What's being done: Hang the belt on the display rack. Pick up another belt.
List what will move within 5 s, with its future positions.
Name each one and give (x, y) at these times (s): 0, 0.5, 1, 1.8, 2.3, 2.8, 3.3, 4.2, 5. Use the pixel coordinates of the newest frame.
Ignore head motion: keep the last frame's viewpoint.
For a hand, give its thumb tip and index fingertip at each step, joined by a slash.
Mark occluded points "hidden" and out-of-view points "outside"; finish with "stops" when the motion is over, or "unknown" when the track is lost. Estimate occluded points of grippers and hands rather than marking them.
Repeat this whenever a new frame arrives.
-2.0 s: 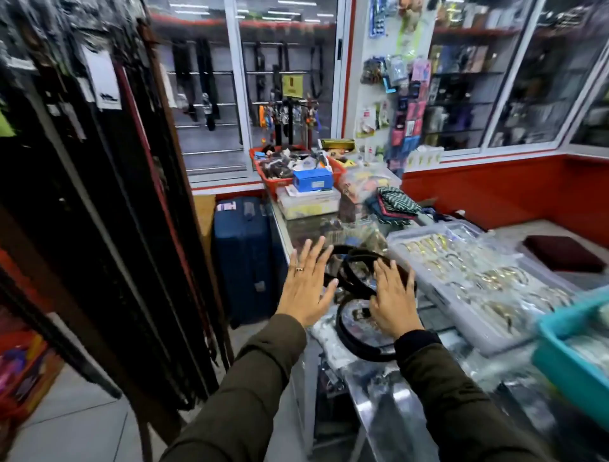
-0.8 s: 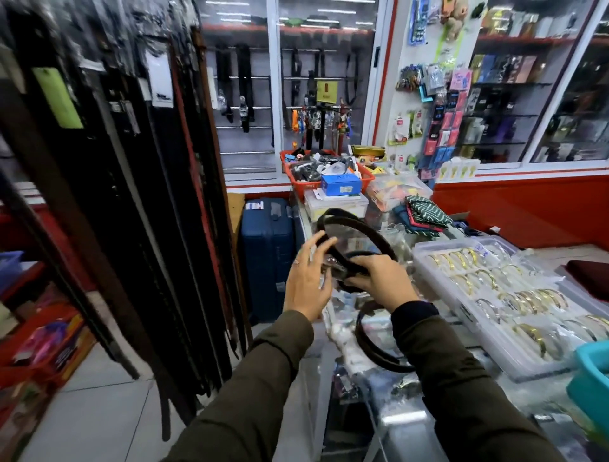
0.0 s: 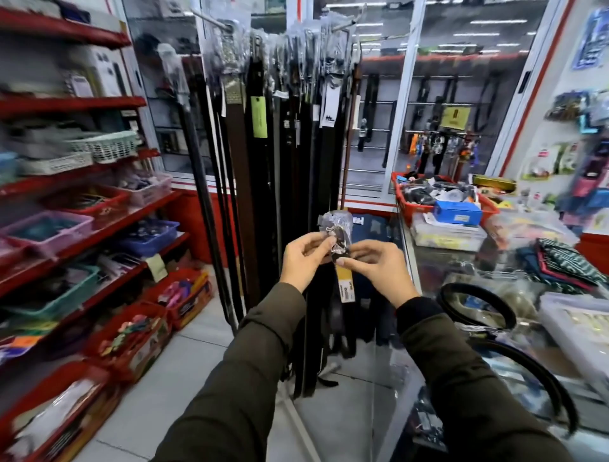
dark leather belt with yellow tag: (342, 295) (282, 259) (222, 181) (220, 175) (235, 191) stops
dark leather belt with yellow tag: (521, 379) (521, 379) (521, 379) (521, 379) (521, 379) (521, 379) (521, 379) (512, 383) (381, 334)
left hand: (330, 242)/(330, 238) (269, 175)/(271, 170) (186, 30)/(192, 36) (184, 29)/(187, 33) (197, 56)/(190, 51) (288, 171)/(280, 142) (388, 287)/(387, 262) (485, 403)/(488, 395) (365, 303)/(364, 298)
right hand: (338, 261)/(346, 251) (284, 185)/(288, 173) (208, 42)/(213, 42) (201, 36)/(204, 37) (246, 73)/(238, 65) (310, 170)/(317, 146) (413, 293)/(420, 274) (536, 437)/(509, 415) (375, 313)/(376, 298)

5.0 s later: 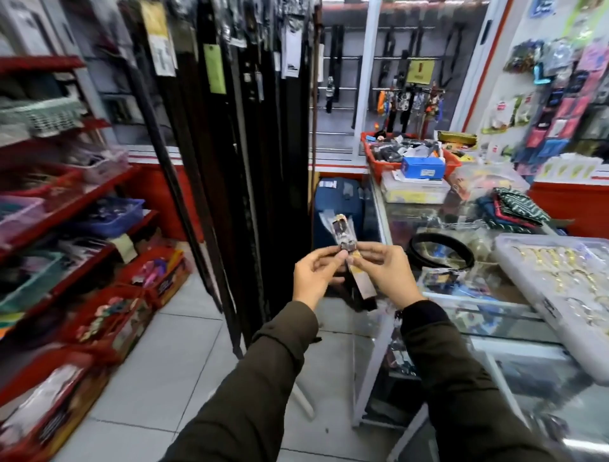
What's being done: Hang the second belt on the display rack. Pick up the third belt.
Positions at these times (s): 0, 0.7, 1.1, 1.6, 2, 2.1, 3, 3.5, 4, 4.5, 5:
dark leather belt with yellow tag: (355, 278) (271, 271) (203, 171) (163, 117) (180, 134) (183, 135) (191, 110) stops
black leather belt with orange tag: (441, 252) (441, 252) (441, 252) (441, 252) (441, 252) (441, 252) (441, 252) (441, 252) (444, 246) (402, 232) (372, 239)
left hand: (340, 254)/(338, 250) (258, 198)/(257, 189) (182, 71)/(181, 64) outside (144, 6)/(142, 5) (149, 20)/outside (327, 206)/(322, 182) (423, 260)/(415, 234) (422, 266)/(425, 261) (380, 240)/(369, 220) (354, 213)/(352, 214)
right hand: (349, 262)/(349, 248) (272, 197)/(273, 188) (201, 71)/(203, 61) outside (163, 8)/(166, 4) (180, 21)/(179, 13) (353, 208)/(362, 188) (448, 277)/(448, 249) (445, 276)/(440, 271) (395, 253)/(408, 253) (362, 226)/(360, 229)

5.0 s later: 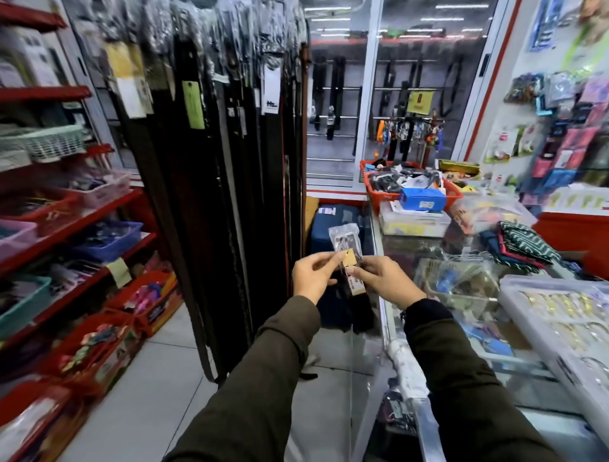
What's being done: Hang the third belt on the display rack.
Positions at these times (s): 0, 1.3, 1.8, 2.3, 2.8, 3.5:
black leather belt with orange tag: (357, 286) (294, 144) (292, 146) (274, 153) stops
left hand: (340, 255)/(338, 255) outside/(282, 4) (273, 31)/(265, 26) (269, 81)/(262, 32) (232, 79)/(214, 23) (126, 77)/(112, 27)
right hand: (347, 270)/(346, 273) (308, 15)/(306, 17) (307, 48)/(308, 44) (287, 91)/(295, 37) (254, 85)/(267, 31) (152, 101)/(137, 46)

